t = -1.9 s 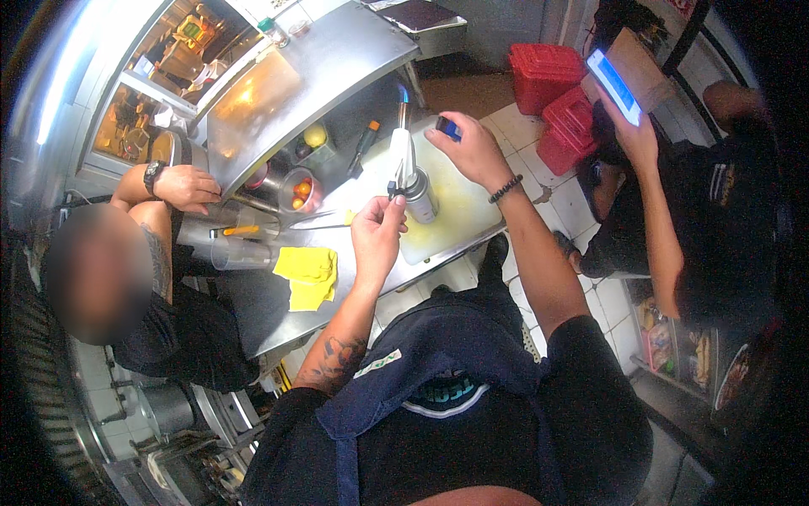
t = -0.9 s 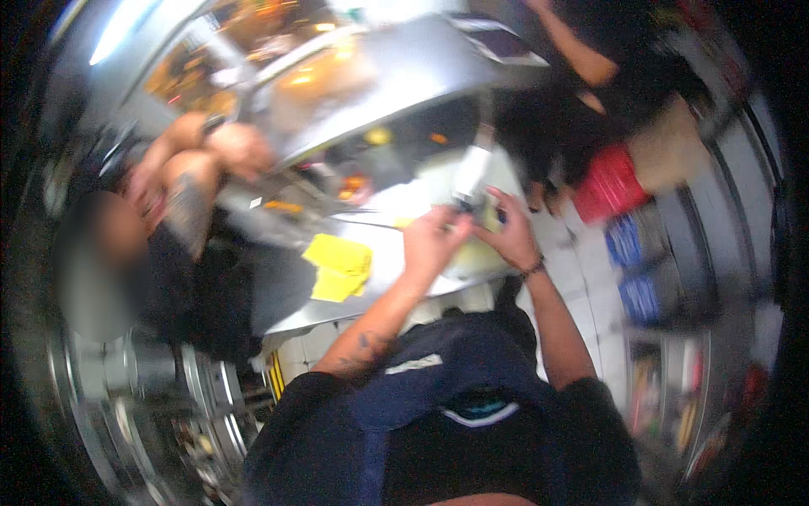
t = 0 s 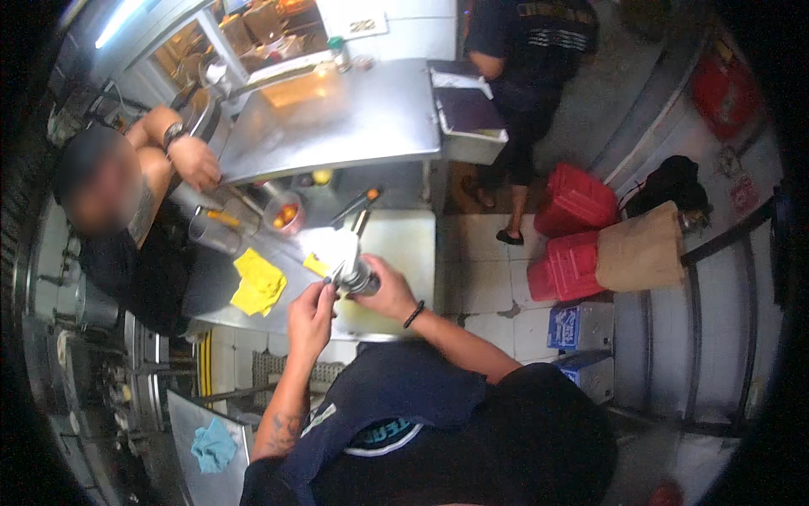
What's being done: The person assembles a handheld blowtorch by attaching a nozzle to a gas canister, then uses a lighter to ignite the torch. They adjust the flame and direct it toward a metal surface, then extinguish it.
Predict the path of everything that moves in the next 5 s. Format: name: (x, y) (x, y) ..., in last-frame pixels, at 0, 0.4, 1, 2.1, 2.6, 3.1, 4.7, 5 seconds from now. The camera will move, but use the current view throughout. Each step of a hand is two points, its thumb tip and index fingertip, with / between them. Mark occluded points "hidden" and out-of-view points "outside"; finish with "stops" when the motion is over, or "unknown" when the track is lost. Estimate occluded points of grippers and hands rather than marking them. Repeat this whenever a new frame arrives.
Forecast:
white torch nozzle with black knob: (346, 252) (346, 245) (346, 246) (345, 240) (336, 238) (326, 235) hidden hidden
left hand: (336, 289)/(333, 288) (343, 284)/(329, 281) (339, 287)/(324, 277) (359, 261)/(323, 267) (357, 250)/(326, 265) (346, 240)/(320, 262) unknown
right hand: (352, 296)/(363, 255) (356, 291)/(361, 250) (354, 293)/(360, 250) (354, 292)/(359, 251) (352, 294)/(357, 256) (345, 291)/(355, 253) (448, 267)/(460, 257) (457, 268)/(468, 264)

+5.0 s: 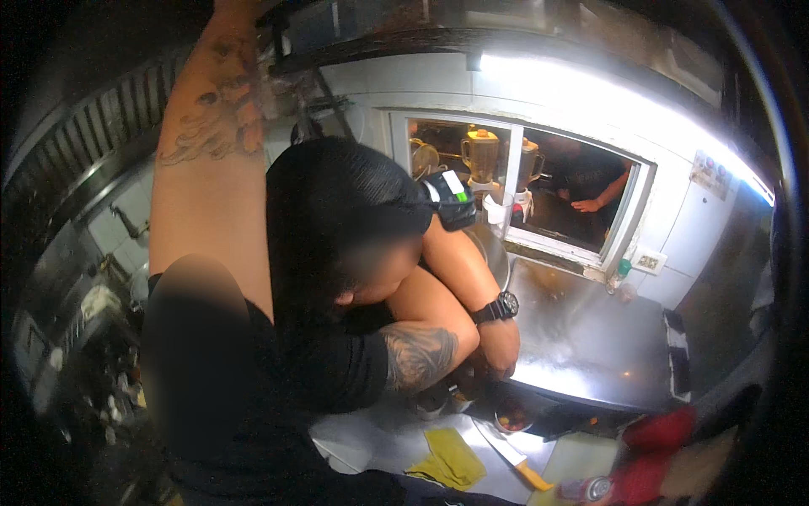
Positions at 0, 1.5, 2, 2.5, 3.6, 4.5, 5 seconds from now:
red and white gas canister: (585, 490) (585, 490) (585, 490) (590, 480) (598, 483) outside (597, 480)
grey torch nozzle with orange knob: (584, 426) (584, 426) (578, 417) (657, 456) (621, 464) (626, 469) (624, 458)
right hand: (603, 481)/(608, 477) (606, 457)/(607, 448) (580, 423)/(580, 419) (662, 444)/(650, 444) (615, 473)/(622, 457) (617, 470)/(621, 468) (615, 467)/(621, 451)

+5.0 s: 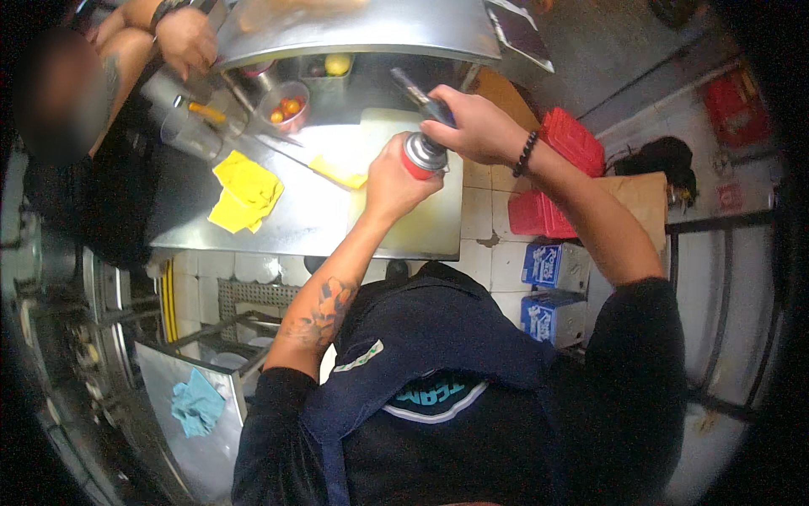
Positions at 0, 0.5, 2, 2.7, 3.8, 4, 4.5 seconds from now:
red and white gas canister: (421, 159) (424, 171) (411, 170) stops
grey torch nozzle with orange knob: (432, 109) (430, 135) (397, 145) (399, 144) (396, 147) (396, 148) (400, 142)
left hand: (440, 174)/(418, 144) (449, 181)/(409, 153) (386, 174)/(370, 180) (386, 169)/(384, 187) (377, 166)/(378, 197) (391, 172)/(374, 186) (392, 167)/(375, 183)
right hand: (426, 127)/(436, 109) (416, 150)/(445, 144) (394, 194)/(406, 143) stops

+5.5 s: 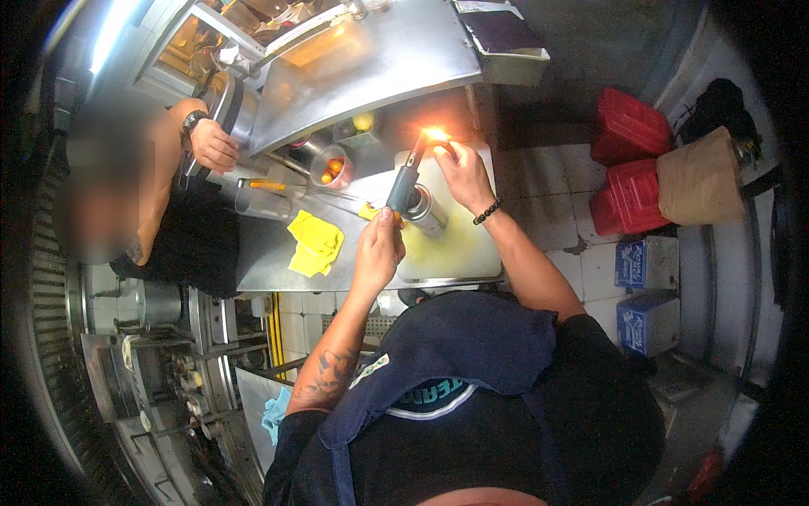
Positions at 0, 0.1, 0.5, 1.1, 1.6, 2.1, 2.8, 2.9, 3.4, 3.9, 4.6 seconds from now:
red and white gas canister: (426, 213) (426, 213) (426, 213) (425, 212) (421, 204) (386, 95) outside outside outside outside (195, 28)
grey torch nozzle with orange knob: (403, 186) (402, 186) (405, 187) (409, 184) (411, 166) (405, 11) outside outside outside outside outside
blue lighter: (449, 149) (449, 149) (463, 186) (442, 195) stops
left hand: (381, 208)/(401, 227) (381, 209)/(400, 228) (381, 210)/(401, 231) (419, 246)/(390, 212) (438, 224)/(408, 195) (324, 231)/(307, 214) (310, 266)/(299, 259) (309, 269)/(299, 263) (313, 266)/(304, 257) stops
right hand: (435, 149)/(444, 161) (435, 151)/(443, 162) (444, 185)/(455, 199) (450, 212)/(445, 187) (415, 228)/(439, 183) (377, 91)/(383, 66) outside outside outside outside (176, 32)/(194, 8)

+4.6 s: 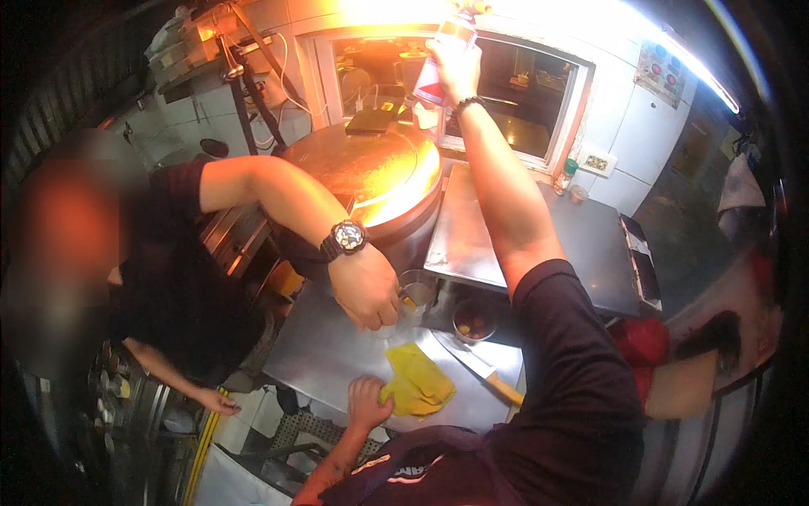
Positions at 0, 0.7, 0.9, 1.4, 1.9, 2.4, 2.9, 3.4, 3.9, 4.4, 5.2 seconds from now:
red and white gas canister: (442, 63) (585, 401) (600, 407) (602, 416) (603, 415) (603, 415) (603, 414) (617, 380) (626, 206) (618, 131) (598, 356)
grey torch nozzle with orange knob: (469, 6) (630, 373) (637, 376) (641, 397) (643, 397) (642, 396) (642, 394) (645, 336) (658, 158) (658, 103) (635, 318)
left hand: (390, 396)/(383, 384) (562, 437)/(581, 382) (580, 435)/(600, 391) (584, 441)/(600, 401) (585, 440)/(602, 401) (585, 440)/(603, 401) (586, 439)/(602, 399) (602, 409)/(607, 360) (473, 364)/(453, 327) (415, 384)/(402, 364) (596, 386)/(592, 345)
right hand: (428, 46)/(460, 44) (581, 406)/(599, 384) (600, 421)/(613, 393) (638, 423)/(654, 411) (645, 423)/(649, 416) (646, 421)/(646, 416) (645, 419)/(644, 415) (616, 384)/(635, 357) (627, 182)/(652, 175) (625, 108)/(641, 108) (664, 349)/(644, 356)

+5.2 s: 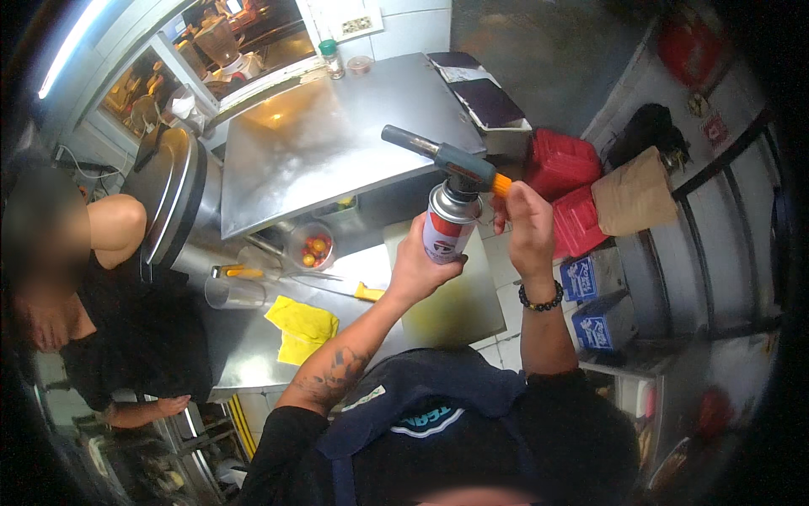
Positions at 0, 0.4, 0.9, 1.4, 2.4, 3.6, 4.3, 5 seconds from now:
red and white gas canister: (447, 224) (457, 232) (437, 235) (473, 264) (510, 260) (450, 265) (431, 274) (430, 273)
grey torch nozzle with orange knob: (461, 163) (467, 167) (448, 152) (497, 178) (543, 167) (424, 162) (410, 256) (413, 255)
blue lighter: hidden hidden (450, 267) (461, 238) (490, 151) (480, 220) (488, 235) (459, 222)
left hand: (464, 261)/(436, 215) (473, 269)/(449, 230) (454, 267)/(439, 227) (484, 303)/(472, 254) (522, 307)/(511, 251) (444, 299)/(462, 243) (440, 294)/(433, 281) (444, 293)/(436, 274)
right hand: (512, 190)/(495, 206) (511, 192)/(509, 208) (445, 269)/(451, 254) (459, 204)/(458, 200) (473, 150)/(479, 174) (477, 218)/(477, 213) (493, 227)/(489, 219) (465, 212)/(462, 205)

